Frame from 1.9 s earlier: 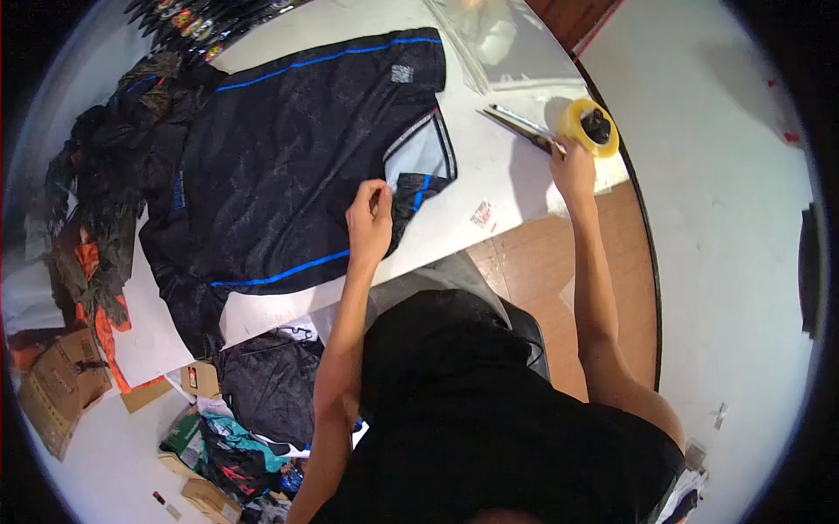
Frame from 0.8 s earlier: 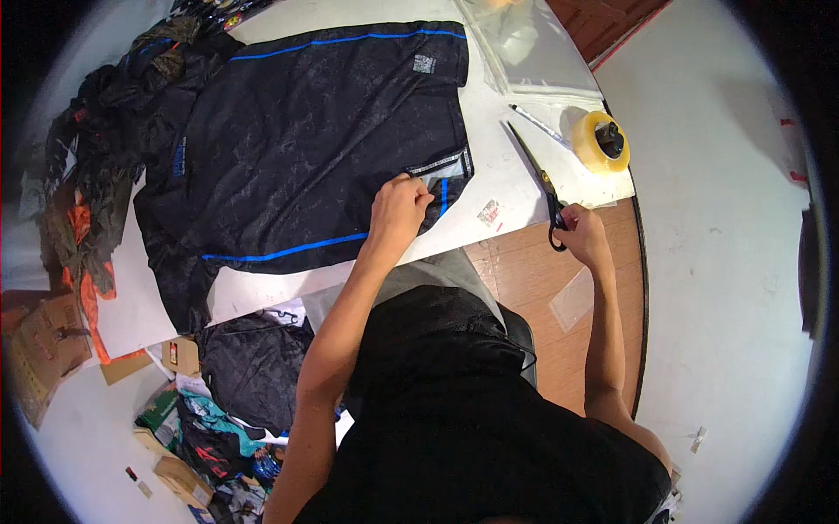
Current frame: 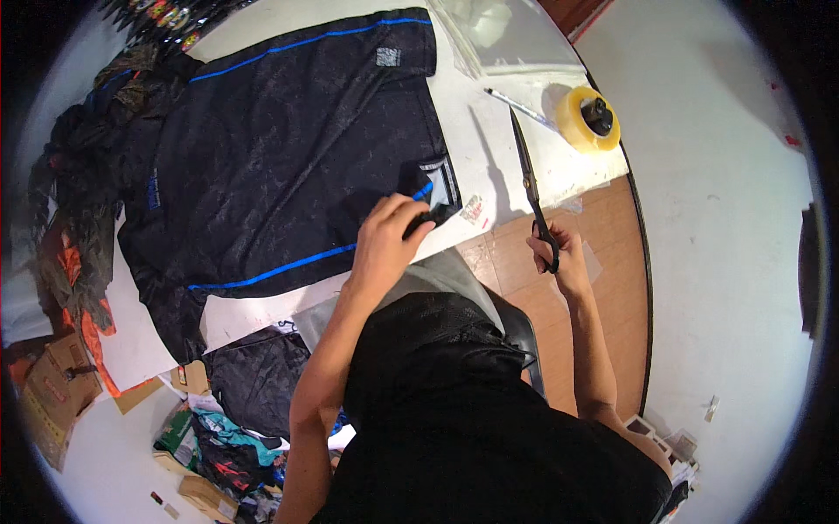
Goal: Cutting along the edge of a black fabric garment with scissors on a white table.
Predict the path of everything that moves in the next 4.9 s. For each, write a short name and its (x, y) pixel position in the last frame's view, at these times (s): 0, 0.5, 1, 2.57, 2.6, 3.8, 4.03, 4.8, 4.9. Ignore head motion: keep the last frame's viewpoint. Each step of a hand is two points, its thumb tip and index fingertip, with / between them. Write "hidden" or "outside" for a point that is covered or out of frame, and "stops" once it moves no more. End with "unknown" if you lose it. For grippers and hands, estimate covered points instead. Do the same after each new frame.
large black-handled scissors: (530, 185) (528, 228) (508, 239) (445, 141) (446, 139) (475, 220) (474, 241) (467, 254) (466, 256)
black shirt with blue stripes: (282, 160) (300, 164) (295, 167) (296, 162) (296, 162) (270, 183) (273, 185) (272, 194) (272, 195)
left hand: (430, 225)/(424, 207) (443, 230)/(442, 209) (436, 222)/(433, 215) (437, 232)/(434, 224) (435, 231)/(433, 223) (385, 200)/(385, 196) (371, 200)/(373, 201) (355, 209)/(361, 207) (353, 211)/(360, 207)
right hand: (531, 239)/(537, 242) (525, 286)/(535, 287) (508, 298)/(519, 296) (454, 192)/(464, 194) (453, 189)/(463, 192) (497, 272)/(508, 264) (505, 289)/(513, 278) (515, 295)/(510, 287) (515, 295)/(511, 288)

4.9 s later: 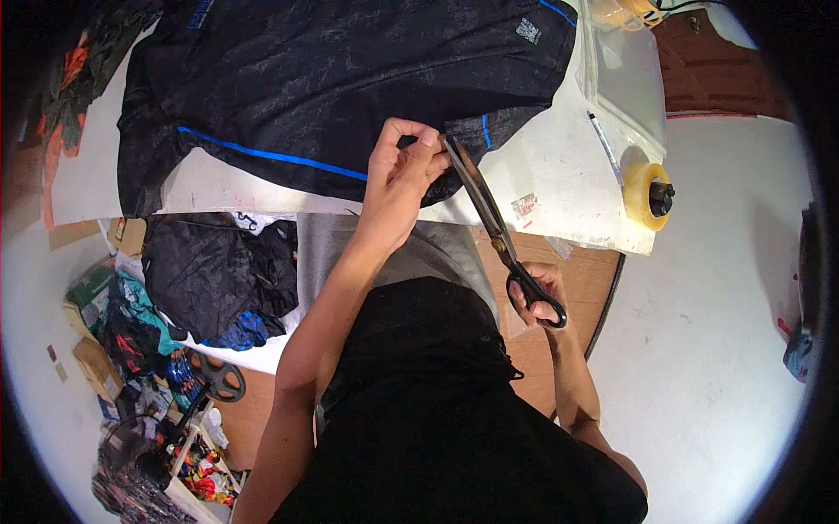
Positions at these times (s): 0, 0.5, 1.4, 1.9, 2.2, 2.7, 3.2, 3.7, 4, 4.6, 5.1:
large black-handled scissors: (501, 244) (506, 241) (505, 238) (511, 231) (538, 207) (529, 192) (500, 235) (506, 244) (495, 241) (508, 243) (516, 139)
black shirt with blue stripes: (343, 68) (340, 70) (341, 69) (337, 70) (348, 74) (359, 70) (330, 61) (331, 59) (328, 58) (315, 69) (321, 74)
left hand: (427, 134)/(433, 135) (434, 143)/(437, 143) (428, 141)/(436, 143) (434, 143)/(443, 147) (484, 243)/(481, 245) (477, 197)/(467, 192) (435, 163)/(435, 155) (407, 142)/(416, 135) (408, 140)/(410, 126) (429, 172)/(424, 111) (476, 249)/(494, 230)
right hand: (534, 308)/(523, 297) (542, 309)/(528, 296) (520, 297)/(524, 296) (519, 293)/(525, 295) (542, 265)/(540, 274) (520, 250)/(526, 260) (524, 303)/(515, 297) (540, 309)/(525, 300) (538, 306)/(519, 300) (552, 306)/(529, 301) (527, 181)/(510, 204)

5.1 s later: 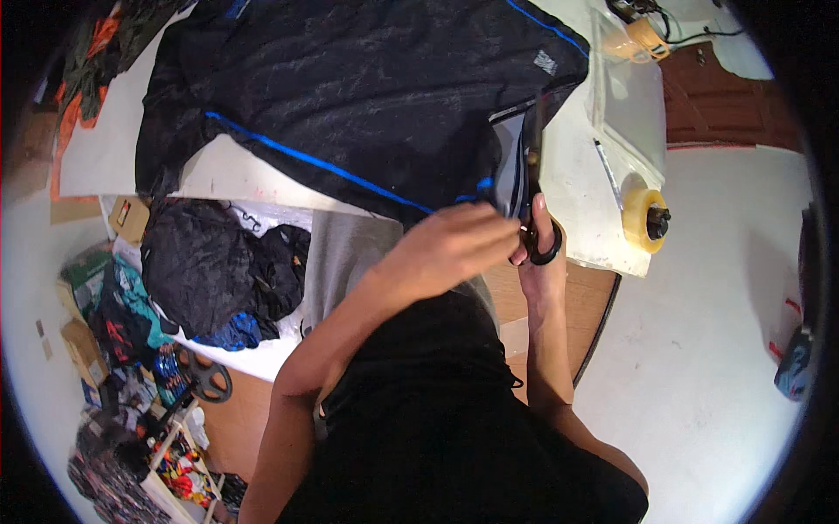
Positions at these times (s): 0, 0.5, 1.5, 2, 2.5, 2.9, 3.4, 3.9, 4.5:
large black-handled scissors: (532, 160) (562, 166) (572, 183) (568, 186) (546, 215) (532, 216) (569, 131) (547, 134) (510, 270)
black shirt with blue stripes: (364, 79) (388, 80) (388, 85) (379, 77) (359, 85) (359, 88) (362, 87) (356, 81) (352, 84)
left hand: (491, 257)/(509, 240) (491, 230)/(489, 202) (470, 197)/(476, 169) (448, 164)/(454, 161) (435, 164)/(450, 157) (453, 184)/(455, 154) (455, 190)/(453, 159) (446, 176)/(440, 151) (421, 152)/(426, 121)
right hand: (540, 199)/(522, 220) (532, 222)/(542, 236) (522, 242)/(537, 245) (520, 245)/(535, 247) (522, 274)/(532, 276) (514, 281)/(527, 281) (522, 199)/(537, 200) (503, 229)/(521, 230) (558, 344)/(531, 323)

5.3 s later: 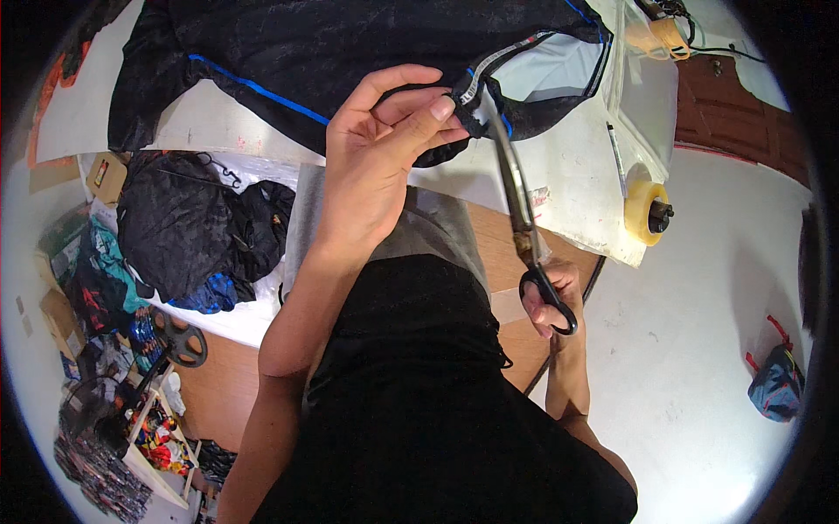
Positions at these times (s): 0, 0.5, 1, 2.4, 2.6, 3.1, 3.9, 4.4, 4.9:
large black-handled scissors: (526, 244) (528, 259) (520, 251) (527, 263) (528, 264) (534, 263) (527, 260) (535, 257) (545, 244)
black shirt with blue stripes: (351, 34) (356, 36) (347, 38) (335, 51) (336, 54) (329, 56) (328, 64) stops
left hand: (435, 110)/(438, 71) (438, 108)/(443, 62) (445, 112)/(454, 61) (454, 135)/(458, 60) (459, 138)/(466, 64) (457, 127)/(451, 59) (453, 127)/(456, 66) (450, 123)/(452, 70) (455, 114)/(453, 68)
right hand: (535, 317)/(543, 311) (577, 328)/(543, 318) (564, 316)/(538, 312) (582, 316)/(543, 315) (579, 321)/(536, 308) (573, 326)/(542, 309) (567, 319)/(542, 308) (583, 315)/(548, 312) (587, 319)/(552, 292)

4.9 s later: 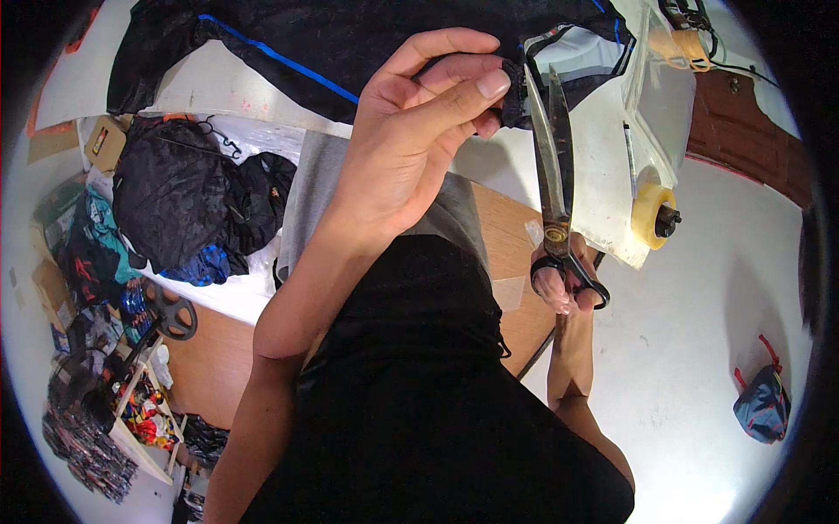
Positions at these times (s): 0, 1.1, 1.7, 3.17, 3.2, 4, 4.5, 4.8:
large black-handled scissors: (556, 234) (542, 234) (578, 143) (554, 229) (554, 229) (555, 217) (569, 179) (575, 68)
black shirt with blue stripes: (350, 21) (345, 26) (354, 22) (344, 19) (344, 20) (341, 19) (350, 10) outside
left hand: (486, 86)/(487, 39) (480, 80)/(468, 47) (474, 85)/(468, 57) (472, 83)/(462, 38) (473, 84)/(462, 39) (475, 81)/(453, 35) (456, 80)/(451, 37) (461, 87)/(444, 50)
right hand: (594, 315)/(559, 285) (578, 299)/(559, 293) (584, 238)/(549, 241) (591, 317)/(562, 294) (591, 317)/(562, 295) (582, 309)/(569, 279) (577, 274)/(565, 265) (526, 126)/(540, 154)

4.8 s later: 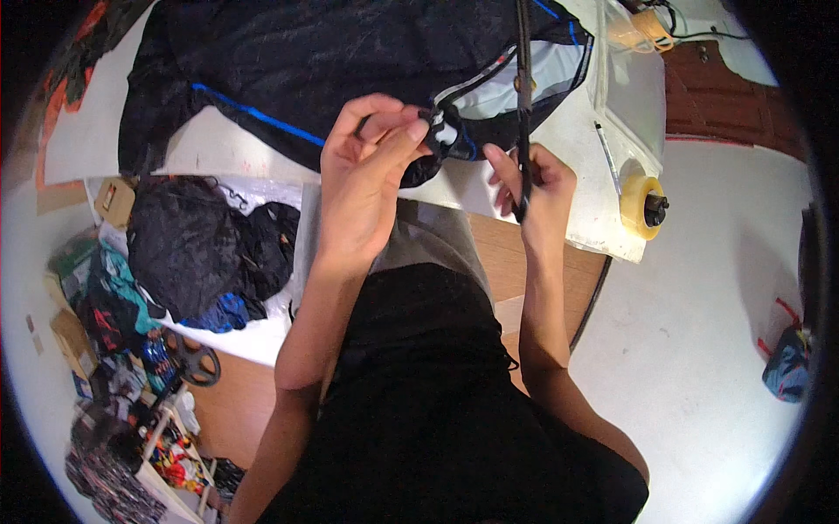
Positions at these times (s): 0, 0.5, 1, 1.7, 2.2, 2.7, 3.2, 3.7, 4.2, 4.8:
large black-handled scissors: (524, 86) (526, 70) (606, 114) (604, 172) (610, 140) (606, 140) (552, 215) (551, 218) (530, 198) (560, 96)
black shirt with blue stripes: (354, 52) (373, 41) (393, 16) (361, 32) (358, 36) (352, 39) (349, 40) stops
left hand: (418, 131)/(400, 100) (420, 155)/(426, 129) (393, 115)/(395, 99) (452, 170)/(465, 185) (461, 189)/(461, 178) (467, 190)/(471, 157) (472, 148)/(471, 108) (472, 154)/(473, 105) (439, 146)/(435, 124) (460, 177)/(467, 146)
right hand: (488, 151)/(507, 173) (470, 145)/(496, 148) (516, 177)/(544, 184) (494, 224)/(525, 238) (486, 196)/(519, 212) (501, 211)/(539, 224) (509, 284)/(539, 281) (517, 290)/(546, 286) (500, 274)/(526, 270) (481, 182)/(510, 184)

